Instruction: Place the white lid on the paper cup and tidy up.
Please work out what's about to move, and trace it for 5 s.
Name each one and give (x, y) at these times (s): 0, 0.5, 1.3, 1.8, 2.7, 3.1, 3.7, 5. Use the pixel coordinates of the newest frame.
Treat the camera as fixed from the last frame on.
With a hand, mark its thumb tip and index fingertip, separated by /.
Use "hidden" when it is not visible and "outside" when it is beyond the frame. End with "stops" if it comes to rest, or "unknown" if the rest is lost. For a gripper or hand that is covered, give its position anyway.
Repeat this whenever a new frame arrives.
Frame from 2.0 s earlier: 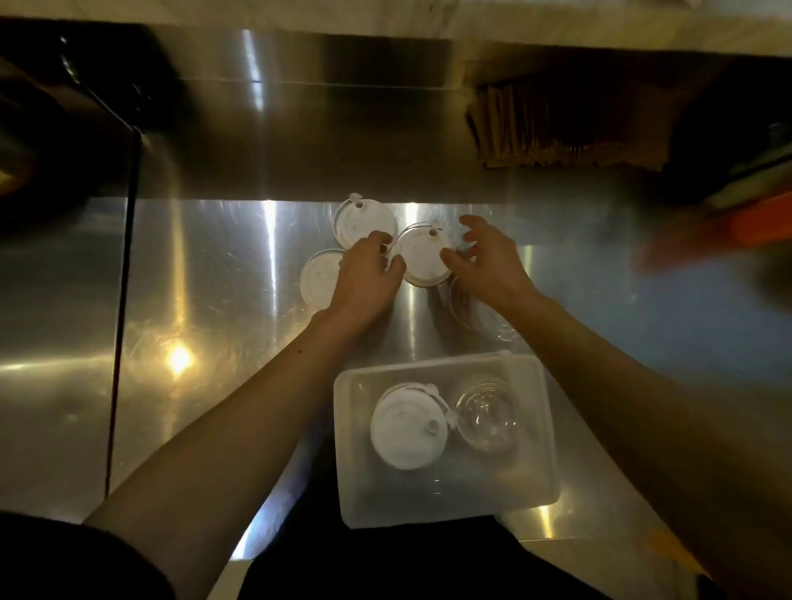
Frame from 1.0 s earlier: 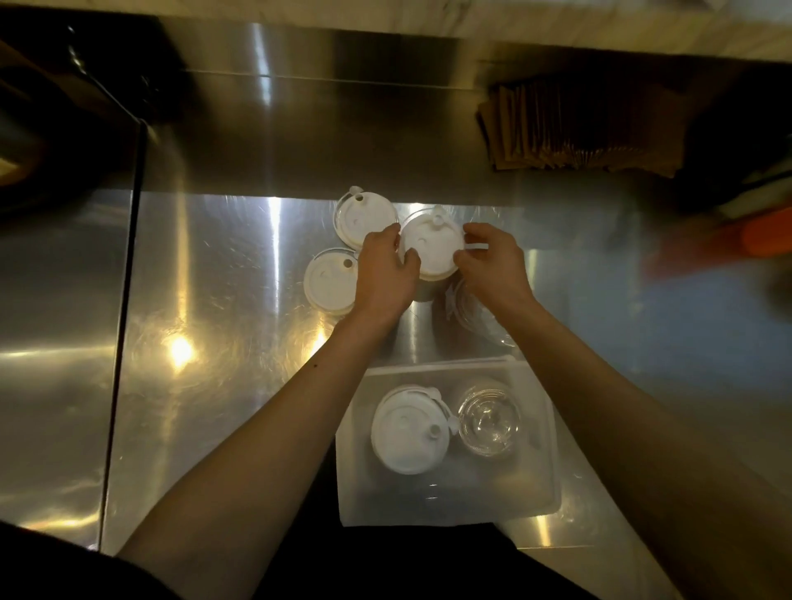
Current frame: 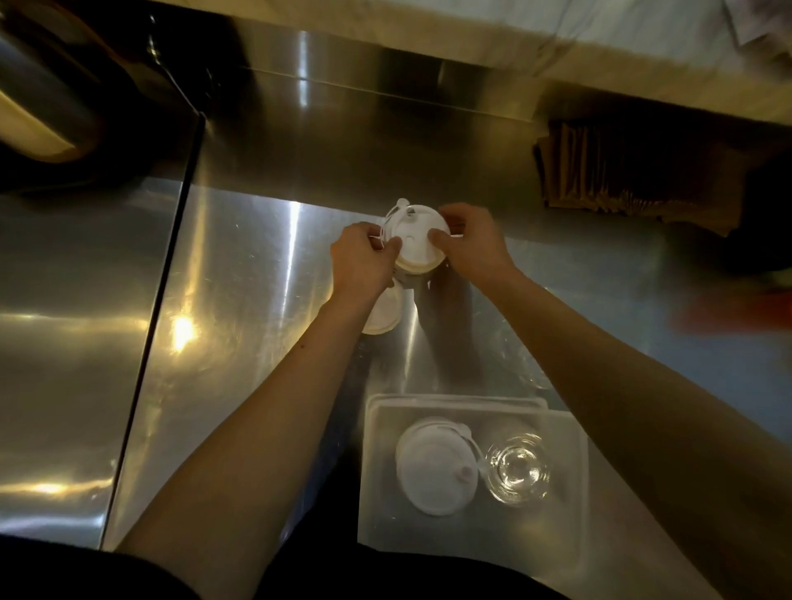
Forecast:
white plastic cup lid: (379, 308) (379, 308) (379, 308) (379, 308) (379, 308) (379, 308) (379, 308) (387, 292)
left hand: (399, 236)/(383, 229) (401, 236)/(386, 231) (406, 241)/(393, 232) (405, 239)/(388, 222) (396, 231)/(385, 225) (352, 238)/(345, 231) (343, 277)/(336, 255) (366, 287)/(349, 265)
right hand: (432, 234)/(437, 217) (429, 228)/(431, 213) (431, 229)/(434, 217) (427, 232)/(433, 222) (442, 244)/(456, 220) (437, 254)/(456, 227) (399, 296)/(416, 278) (407, 293)/(416, 269)

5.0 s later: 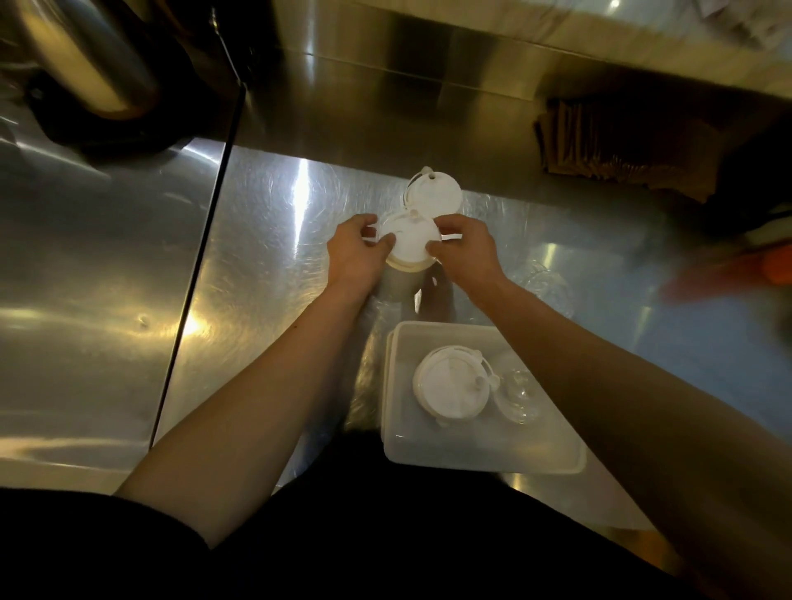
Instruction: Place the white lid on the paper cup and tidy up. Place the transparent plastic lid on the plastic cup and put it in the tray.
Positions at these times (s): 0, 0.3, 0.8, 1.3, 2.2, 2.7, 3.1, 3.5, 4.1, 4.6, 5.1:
white plastic cup lid: (410, 240) (425, 224) (441, 199) (436, 195) (437, 196) (434, 197) (435, 200) (435, 201) (432, 214) stops
left hand: (392, 233)/(374, 215) (407, 209)/(391, 201) (429, 197)/(407, 190) (429, 194)/(411, 190) (424, 192)/(411, 193) (418, 190)/(408, 191) (419, 188)/(407, 184) (420, 189)/(407, 190) (413, 207)/(399, 201) (460, 221)/(451, 210) (535, 281)/(523, 264)
right hand: (428, 241)/(435, 222) (447, 217)/(452, 197) (459, 189)/(459, 175) (450, 185)/(451, 173) (451, 187)/(455, 177) (448, 189)/(455, 180) (451, 195)/(457, 191) (451, 196)/(461, 190) (451, 226)/(461, 210) (511, 236)/(521, 215) (579, 290)/(589, 272)

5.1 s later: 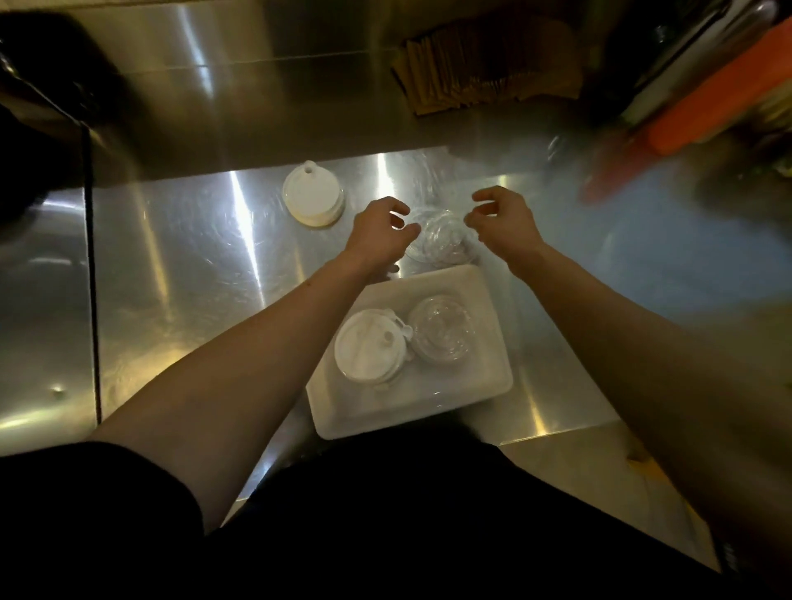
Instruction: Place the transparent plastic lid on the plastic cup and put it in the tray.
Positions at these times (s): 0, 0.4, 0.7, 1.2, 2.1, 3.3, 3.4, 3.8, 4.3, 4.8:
transparent plastic lid: (438, 239) (438, 239) (450, 239) (436, 233) (433, 233) (432, 232) (433, 232) (426, 234) (424, 218) (435, 226)
left hand: (420, 224)/(408, 211) (439, 241)/(425, 217) (444, 241)/(430, 217) (424, 229)/(406, 214) (417, 233)/(407, 222) (419, 232)/(407, 221) (413, 234)/(406, 225) (408, 229)/(408, 230) (398, 219)/(394, 215) (401, 227)/(401, 218)
right hand: (469, 219)/(476, 199) (485, 247)/(493, 233) (477, 254)/(483, 240) (462, 245)/(467, 230) (456, 237)/(461, 225) (461, 238)/(465, 230) (459, 239)/(459, 237) (449, 239)/(450, 240) (448, 219)/(453, 212) (467, 225)/(470, 216)

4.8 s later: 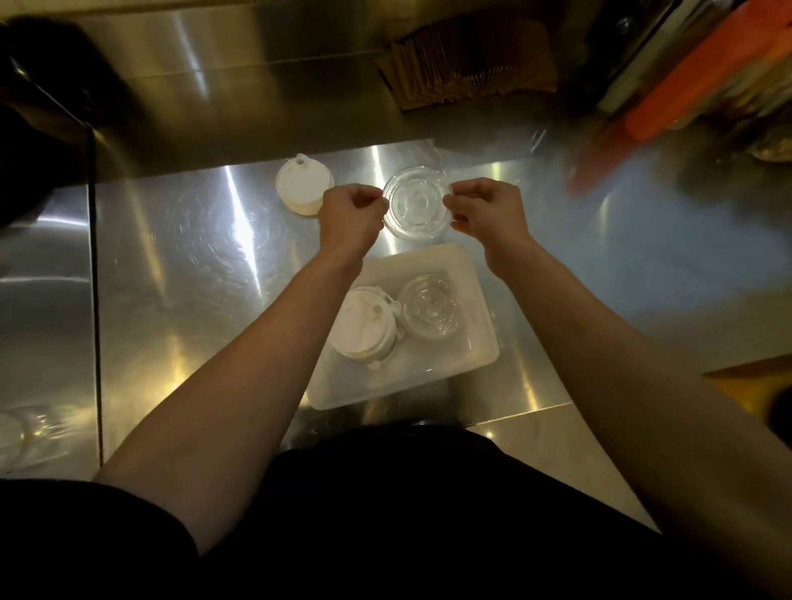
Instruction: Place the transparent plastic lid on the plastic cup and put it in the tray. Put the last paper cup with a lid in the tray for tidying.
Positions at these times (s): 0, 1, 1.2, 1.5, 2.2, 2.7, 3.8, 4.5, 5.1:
transparent plastic lid: (417, 204) (431, 294) (433, 299) (434, 301) (428, 304) stops
left hand: (384, 205)/(384, 198) (412, 268)/(419, 253) (415, 272)/(425, 256) (417, 279)/(426, 258) (416, 309)/(421, 265) (411, 298)/(417, 264) (324, 231)/(309, 213) (267, 179)/(250, 171) (280, 177)/(266, 168)
right hand: (447, 202)/(450, 194) (457, 319)/(457, 305) (459, 328)/(454, 309) (452, 328)/(455, 307) (445, 329)/(450, 312) (449, 333)/(455, 306) (387, 228)/(393, 203) (314, 165)/(335, 152) (313, 175)/(333, 166)

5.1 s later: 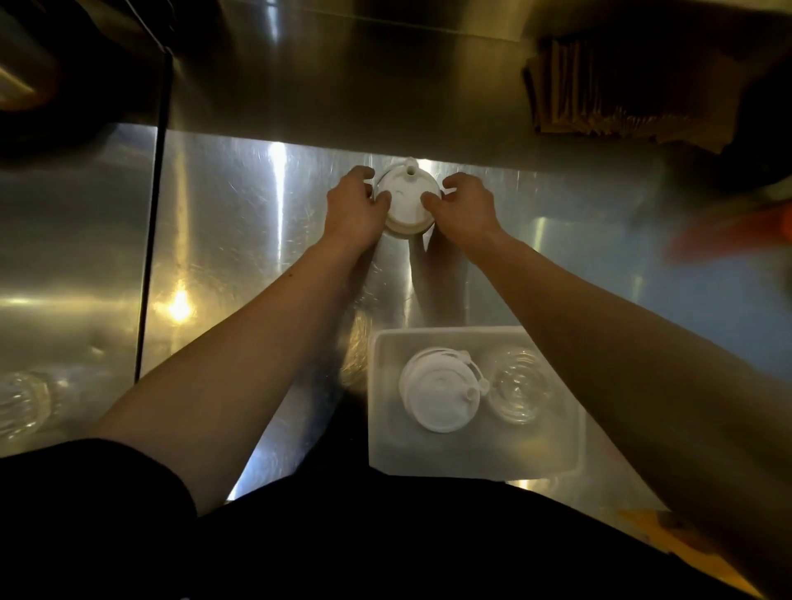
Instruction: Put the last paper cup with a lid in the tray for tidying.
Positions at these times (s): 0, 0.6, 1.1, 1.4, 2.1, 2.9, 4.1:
white plastic cup lid: (407, 194) (407, 209) (418, 216) (433, 226) (451, 318) (453, 388) (451, 389)
left hand: (389, 191)/(371, 170) (386, 211)/(373, 200) (397, 215)/(383, 200) (408, 230)/(398, 213) (422, 332)/(415, 306) (439, 379)/(435, 348) (446, 378)/(448, 348)
right hand: (424, 194)/(445, 183) (428, 212)/(442, 199) (448, 221)/(454, 210) (466, 233)/(468, 220) (491, 338)/(500, 308) (478, 420)/(485, 406) (473, 421)/(475, 409)

